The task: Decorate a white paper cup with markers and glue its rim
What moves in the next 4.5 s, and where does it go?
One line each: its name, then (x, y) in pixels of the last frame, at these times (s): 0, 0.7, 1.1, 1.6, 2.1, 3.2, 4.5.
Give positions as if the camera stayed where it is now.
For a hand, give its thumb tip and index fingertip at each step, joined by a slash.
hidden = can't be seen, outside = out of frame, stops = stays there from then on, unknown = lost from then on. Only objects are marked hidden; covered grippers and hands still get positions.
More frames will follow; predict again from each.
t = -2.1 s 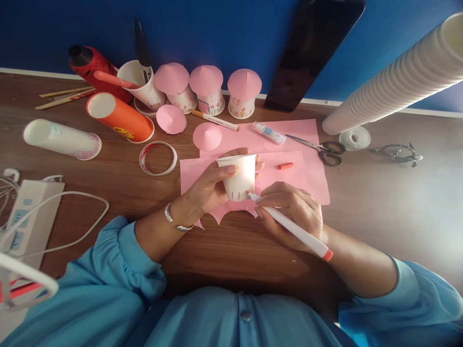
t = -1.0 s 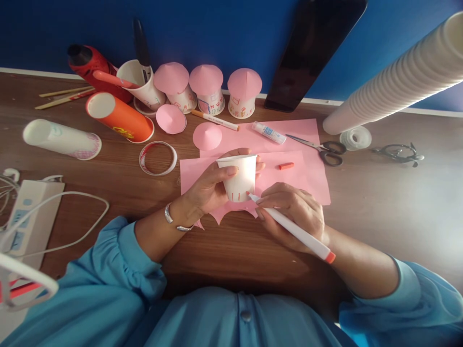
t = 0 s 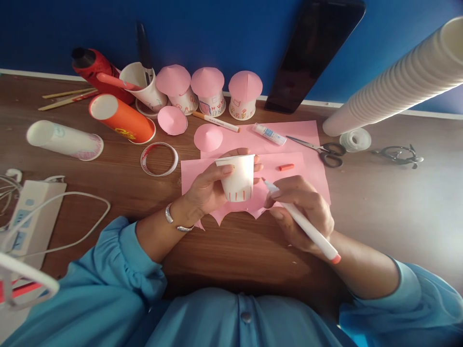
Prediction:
white paper cup with drawn stripes: (237, 178) (236, 176) (239, 180) (245, 174) (244, 174) (235, 171) (250, 175)
white marker with red end: (302, 221) (292, 190) (284, 189) (288, 179) (285, 179) (301, 179) (284, 172)
left hand: (234, 164)/(248, 152) (229, 160)/(248, 152) (232, 161)/(255, 161) (237, 160)/(258, 148) (240, 161)/(257, 142) (232, 155)/(241, 145) (242, 165)/(247, 150)
right hand: (271, 205)/(270, 198) (251, 201)/(269, 173) (241, 212)/(265, 172) (251, 197)/(272, 168) (251, 194)/(268, 166) (289, 169)/(275, 167) (251, 198)/(270, 158)

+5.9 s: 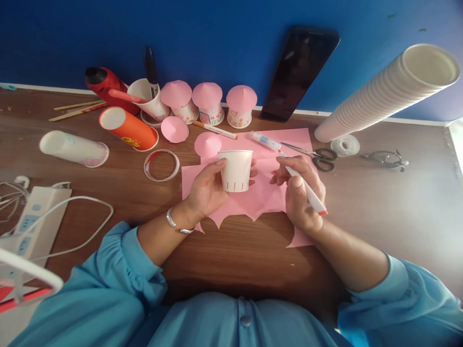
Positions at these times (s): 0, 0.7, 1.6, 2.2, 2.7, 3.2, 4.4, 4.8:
white marker with red end: (304, 188) (297, 196) (295, 201) (296, 200) (294, 201) (292, 200) (285, 174) (290, 176)
left hand: (227, 156)/(244, 159) (228, 160)/(242, 158) (235, 169)/(245, 150) (235, 166)/(242, 145) stops
right hand: (294, 180)/(276, 163) (278, 190)/(273, 189) (265, 195)/(270, 197) (267, 195)/(270, 198) (263, 197)/(268, 198) (263, 197)/(266, 198) (267, 171)/(270, 181) (267, 175)/(269, 182)

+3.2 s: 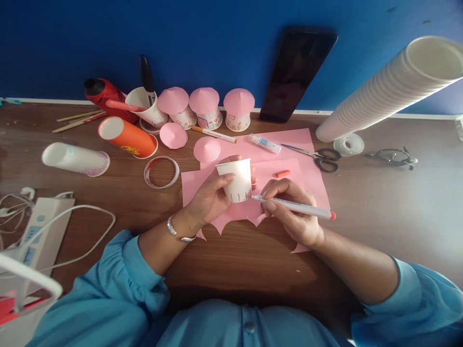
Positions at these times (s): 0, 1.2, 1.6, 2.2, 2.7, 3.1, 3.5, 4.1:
white marker with red end: (294, 205) (286, 179) (291, 181) (292, 190) (292, 186) (290, 184) (286, 177) (284, 176)
left hand: (236, 173)/(242, 149) (233, 169)/(240, 152) (236, 170)/(240, 152) (241, 169)/(244, 155) (240, 169)/(242, 151) (239, 169)/(241, 156) (245, 182)/(235, 156) (252, 203)/(238, 166)
right hand: (263, 203)/(267, 204) (267, 176)/(271, 186) (267, 180)/(270, 186) (263, 189)/(267, 193) (268, 182)/(265, 179) (271, 184)/(265, 165) (268, 173)/(265, 158) (261, 178)/(267, 153)

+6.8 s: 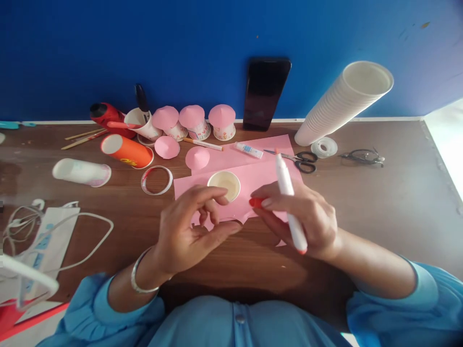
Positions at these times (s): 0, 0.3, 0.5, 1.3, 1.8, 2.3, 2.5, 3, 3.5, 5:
white marker with red end: (291, 203) (272, 210) (293, 206) (293, 200) (280, 217) (273, 234) (269, 233) (267, 228) (275, 203) (252, 164)
red marker cap: (255, 202) (235, 210) (224, 200) (187, 190) (216, 216) (228, 223) (227, 224) (228, 223) (234, 193) (238, 161)
white marker with brown end: (205, 144) (205, 144) (205, 144) (205, 144) (205, 144) (205, 144) (205, 144) (205, 144) (205, 144) (254, 190)
brown marker cap: (188, 140) (188, 140) (188, 140) (188, 140) (188, 140) (188, 140) (188, 140) (188, 140) (188, 140) (224, 201)
left hand: (234, 220)/(229, 194) (237, 211)/(232, 208) (225, 201)/(219, 197) (192, 195)/(188, 187) (230, 218)/(225, 215) (227, 217)/(219, 222) (231, 221)/(221, 222) (230, 223)/(221, 226) (232, 221)/(218, 204) (235, 203)/(226, 204)
right hand: (261, 208)/(253, 208) (248, 223)/(237, 217) (289, 214)/(263, 196) (289, 203)/(282, 201) (272, 223)/(267, 221) (251, 233)/(255, 238) (248, 231)/(252, 236) (244, 231)/(248, 232) (262, 204)/(261, 200) (268, 188)/(258, 182)

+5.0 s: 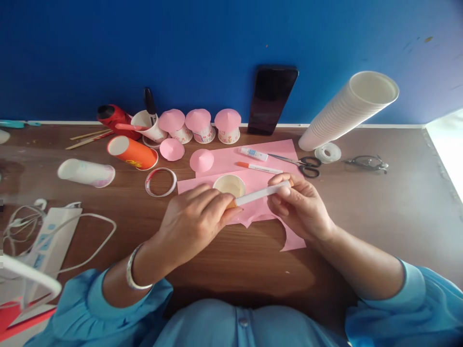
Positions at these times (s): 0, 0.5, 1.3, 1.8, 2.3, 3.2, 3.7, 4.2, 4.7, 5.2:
white paper cup with drawn stripes: (229, 187) (229, 187) (232, 179) (220, 172) (219, 174) (223, 179) stops
white marker with brown end: (260, 194) (292, 170) (284, 174) (281, 171) (274, 184) (268, 191) (269, 194) (270, 198) stops
brown marker cap: (231, 204) (225, 229) (223, 236) stops
left hand: (242, 207)/(232, 208) (230, 230)/(220, 233) (226, 173)/(239, 169) (214, 164)/(236, 165) (217, 165)/(235, 166) (225, 171)/(232, 165) (226, 173)/(234, 169) (226, 173)/(233, 167) (223, 172)/(233, 161) (224, 173)/(233, 161)
right hand: (277, 192)/(265, 186) (292, 164)/(284, 169) (285, 168)/(274, 172) (283, 169)/(278, 171) (255, 188)/(260, 189) (244, 194)/(247, 194) stops

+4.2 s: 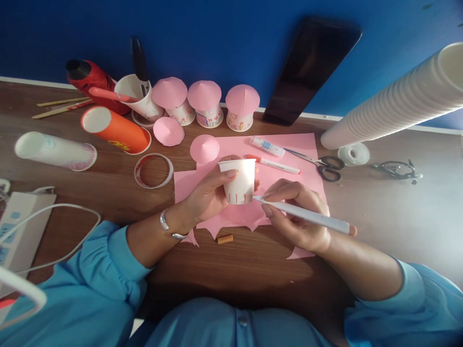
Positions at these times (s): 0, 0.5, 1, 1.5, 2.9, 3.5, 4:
white paper cup with drawn stripes: (238, 181) (237, 180) (237, 181) (238, 181) (237, 182) (236, 179) (230, 173)
white marker with brown end: (305, 214) (302, 213) (300, 213) (300, 211) (299, 213) (297, 220) (302, 203)
left hand: (239, 170)/(246, 162) (235, 168)/(245, 153) (237, 169)/(246, 154) (239, 171)/(246, 157) (238, 171)/(246, 158) (237, 166)/(247, 148) (229, 163)/(242, 150)
right hand: (263, 203)/(267, 208) (262, 202)/(266, 206) (260, 201)/(263, 204) (260, 199)/(263, 201) (259, 201)/(260, 203) (257, 207)/(259, 213) (267, 196)/(269, 194)

